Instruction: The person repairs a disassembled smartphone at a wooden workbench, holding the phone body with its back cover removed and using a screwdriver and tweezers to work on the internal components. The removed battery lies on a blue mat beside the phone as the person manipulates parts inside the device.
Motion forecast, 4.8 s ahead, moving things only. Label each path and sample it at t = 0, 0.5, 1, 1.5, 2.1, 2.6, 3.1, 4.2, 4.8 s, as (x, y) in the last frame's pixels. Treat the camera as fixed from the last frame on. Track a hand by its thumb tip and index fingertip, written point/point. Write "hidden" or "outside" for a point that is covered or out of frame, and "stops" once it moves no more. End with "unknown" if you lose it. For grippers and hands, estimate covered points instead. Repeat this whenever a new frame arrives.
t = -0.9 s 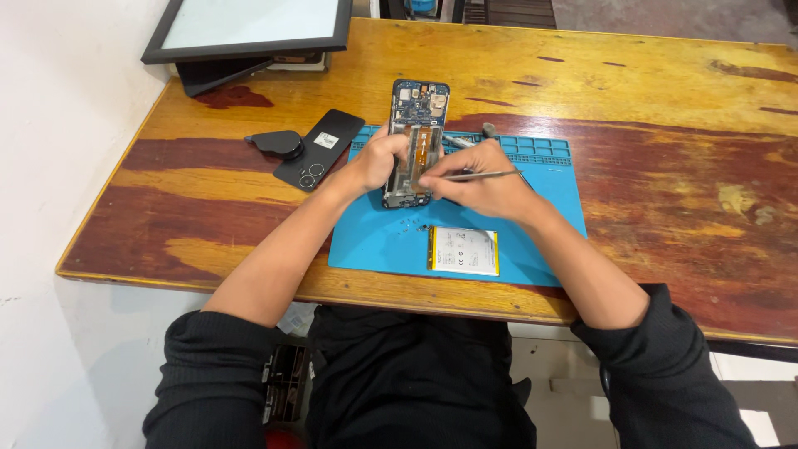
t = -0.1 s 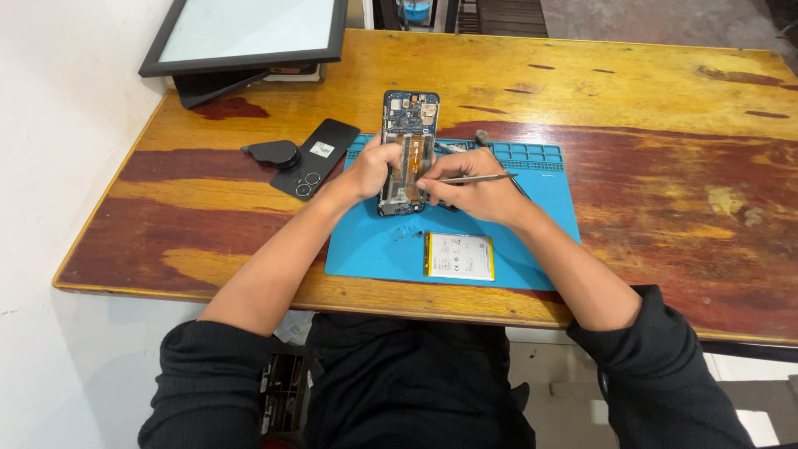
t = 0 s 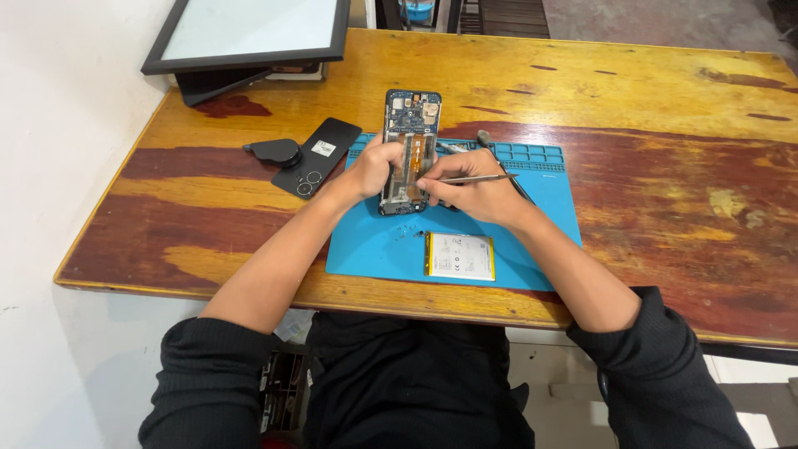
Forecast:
thin metal pry tool: (469, 180) (467, 180) (478, 174) (469, 168) (468, 175) (533, 169) (476, 179) (471, 168) (472, 167)
left hand: (400, 155)/(427, 151) (401, 154)/(425, 151) (396, 156)/(423, 150) (400, 139)/(426, 118) (391, 131)/(430, 114) (400, 139)/(437, 119) (398, 145)/(438, 125) (397, 141)/(432, 116) (402, 145)/(439, 119)
right hand: (422, 188)/(421, 191) (421, 191)/(420, 193) (429, 175)/(432, 182) (435, 173)/(424, 160) (436, 170)/(426, 159) (599, 165)/(489, 160) (448, 170)/(437, 162) (445, 157)/(442, 170) (447, 158)/(446, 171)

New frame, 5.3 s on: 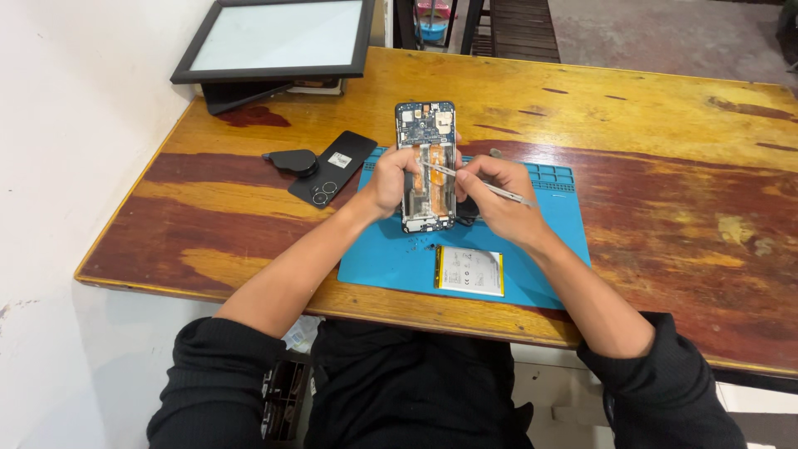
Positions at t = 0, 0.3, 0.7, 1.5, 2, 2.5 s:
left hand: (418, 161)/(455, 140) (417, 166)/(454, 146) (414, 169)/(452, 151) (418, 176)/(453, 160) (416, 175)/(455, 158) (413, 178)/(446, 163)

